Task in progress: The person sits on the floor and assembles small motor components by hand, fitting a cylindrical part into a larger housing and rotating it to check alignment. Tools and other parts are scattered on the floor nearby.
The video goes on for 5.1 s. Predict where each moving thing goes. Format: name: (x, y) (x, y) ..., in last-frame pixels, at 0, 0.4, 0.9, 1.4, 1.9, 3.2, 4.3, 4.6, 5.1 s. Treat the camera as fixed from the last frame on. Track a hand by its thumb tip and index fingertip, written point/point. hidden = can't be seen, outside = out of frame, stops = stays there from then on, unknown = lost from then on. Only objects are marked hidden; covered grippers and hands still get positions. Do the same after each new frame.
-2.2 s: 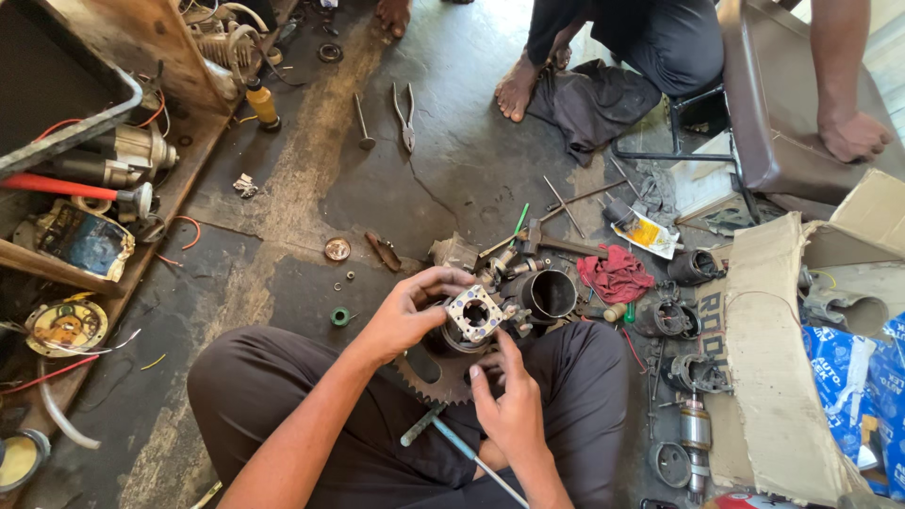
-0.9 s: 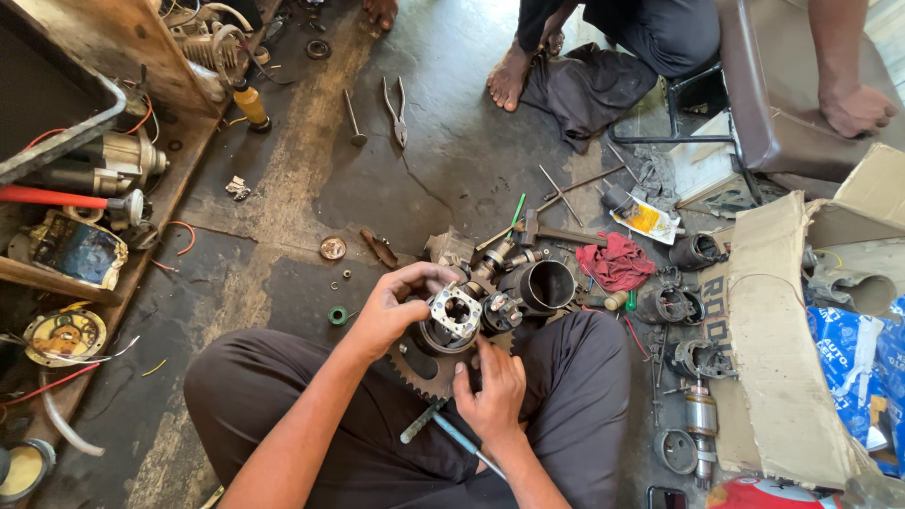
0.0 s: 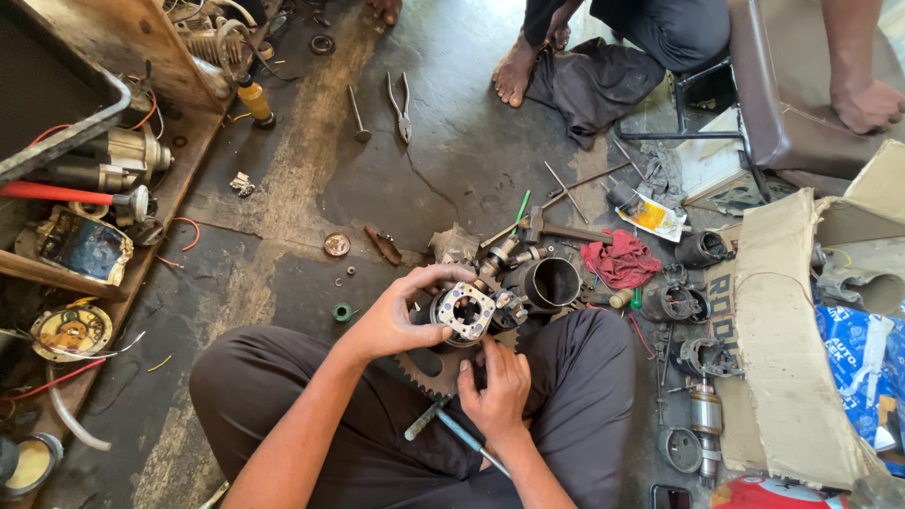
left hand: (447, 337)/(468, 277) (454, 338)/(468, 281) (455, 339)/(461, 285) (443, 342)/(473, 274) (436, 322)/(483, 282) (477, 340)/(478, 281) stops
right hand: (465, 362)/(481, 333) (465, 362)/(483, 334) (460, 365)/(477, 334) (451, 365)/(469, 331) (455, 368)/(473, 331) (466, 345)/(476, 316) (462, 338)/(481, 298) (461, 342)/(472, 309) (470, 345)/(491, 306)

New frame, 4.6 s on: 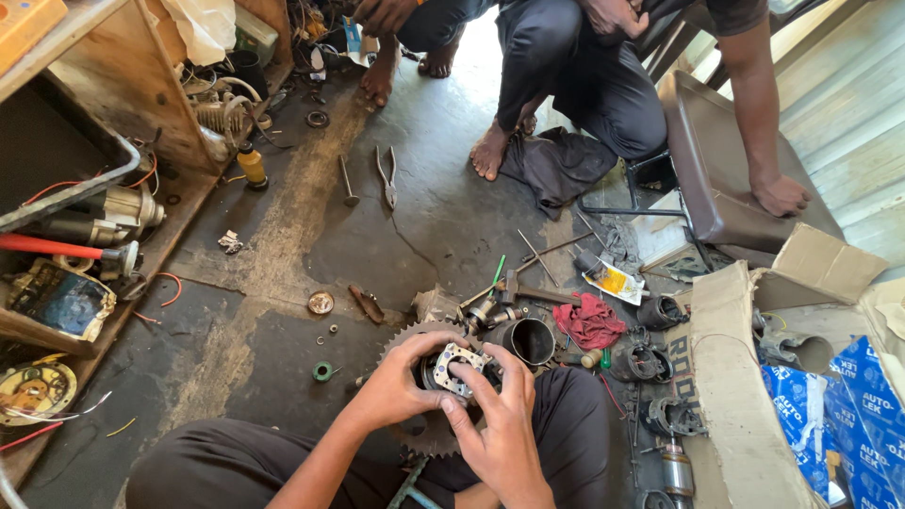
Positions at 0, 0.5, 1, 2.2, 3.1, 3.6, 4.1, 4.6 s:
left hand: (454, 401)/(459, 343) (459, 399)/(465, 341) (461, 404)/(461, 342) (461, 401)/(460, 341) (457, 380)/(461, 348) (451, 365)/(448, 355) (454, 364)/(452, 354) (432, 341)/(451, 333)
right hand: (446, 402)/(457, 368) (454, 405)/(475, 365) (451, 415)/(473, 368) (446, 406)/(468, 368) (473, 387)/(507, 334) (471, 345)/(467, 331) (479, 347)/(507, 295) (468, 347)/(469, 312)

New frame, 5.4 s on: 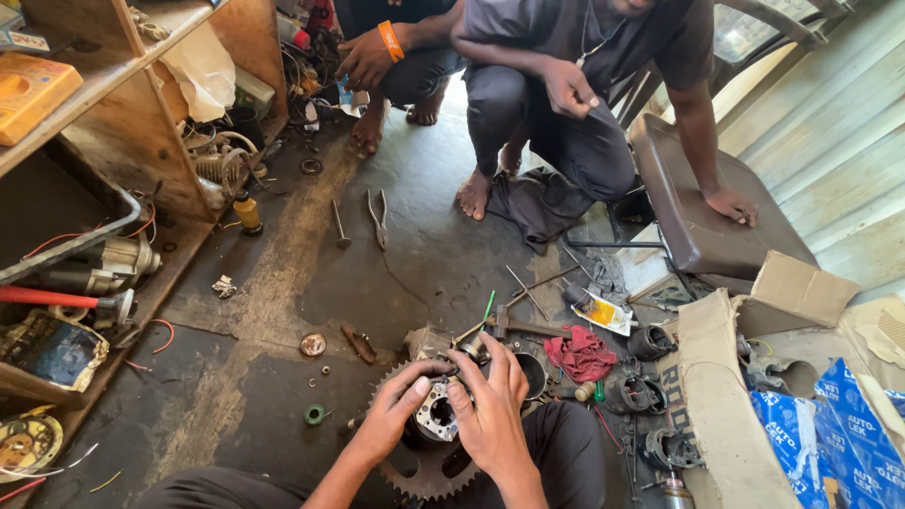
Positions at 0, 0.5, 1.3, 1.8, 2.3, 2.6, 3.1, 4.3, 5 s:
left hand: (426, 380)/(445, 370) (430, 351)/(457, 355) (462, 343)/(468, 360) (459, 345)/(467, 355) (453, 352)/(471, 364) (456, 353)/(465, 368) (451, 353)/(463, 364) (440, 344)/(453, 366) (439, 347)/(455, 370)
right hand: (450, 384)/(455, 349) (506, 427)/(534, 388) (428, 508)/(442, 479) outside/(441, 479) (426, 508)/(441, 478) outside/(438, 478) (423, 508)/(437, 478) (416, 508)/(432, 476) (415, 508)/(431, 477)

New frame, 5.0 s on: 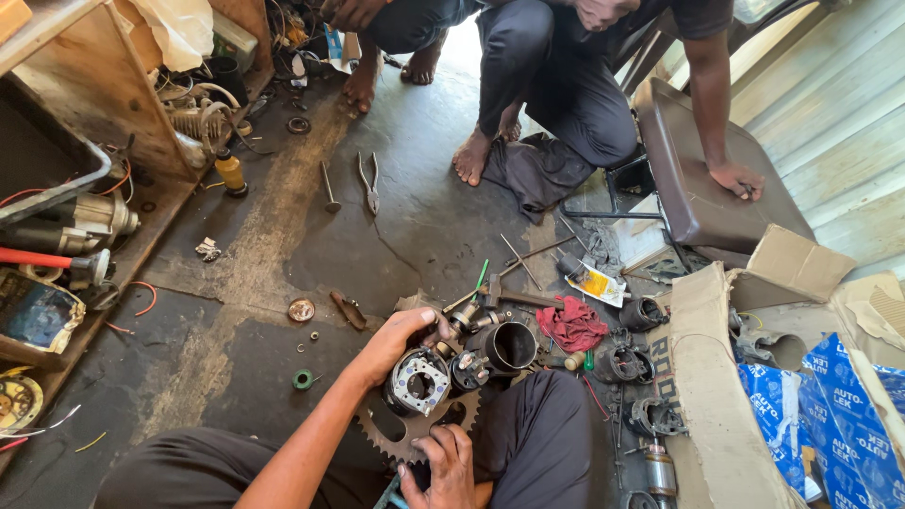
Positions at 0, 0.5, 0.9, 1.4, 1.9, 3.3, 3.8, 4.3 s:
right hand: (404, 469)/(420, 440) (403, 467)/(417, 441) (401, 466)/(416, 440) (400, 465)/(416, 439) (411, 471)/(425, 442) (408, 471)/(423, 442) (407, 471)/(422, 440) (452, 467)/(460, 432)

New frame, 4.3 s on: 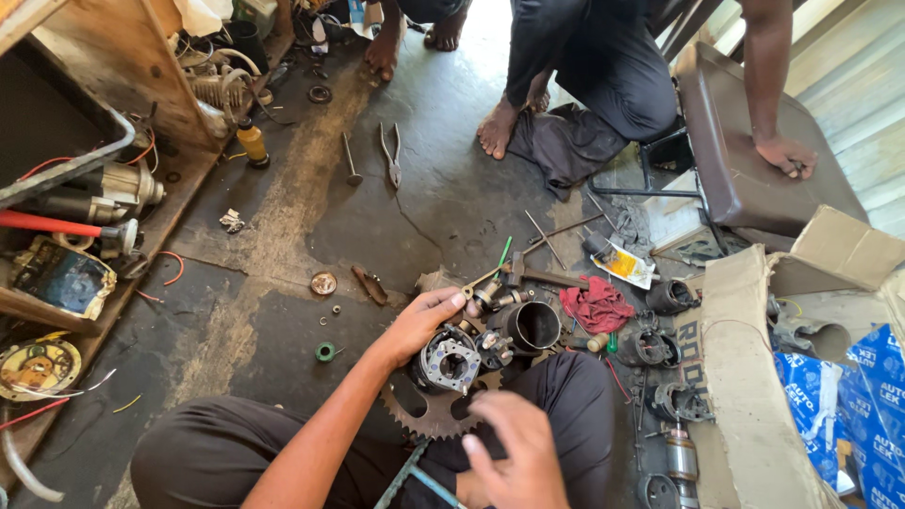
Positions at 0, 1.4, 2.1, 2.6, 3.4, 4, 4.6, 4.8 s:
right hand: (470, 442)/(479, 409) (401, 443)/(452, 356) (406, 459)/(446, 377) (447, 437)/(485, 367) (515, 414)/(526, 395) (504, 428)/(511, 422) stops

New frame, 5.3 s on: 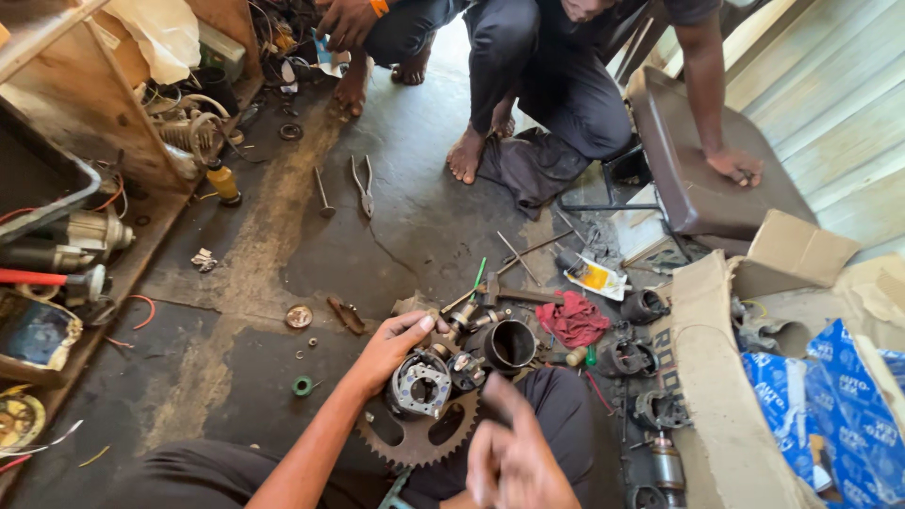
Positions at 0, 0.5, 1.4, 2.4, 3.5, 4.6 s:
left hand: (432, 320)/(445, 333) (434, 319)/(448, 328) (423, 312)/(430, 340) stops
right hand: (498, 471)/(478, 407) (421, 471)/(423, 432) (412, 498)/(423, 428) (401, 480)/(419, 426) (409, 500)/(419, 432) (481, 407)/(488, 371)

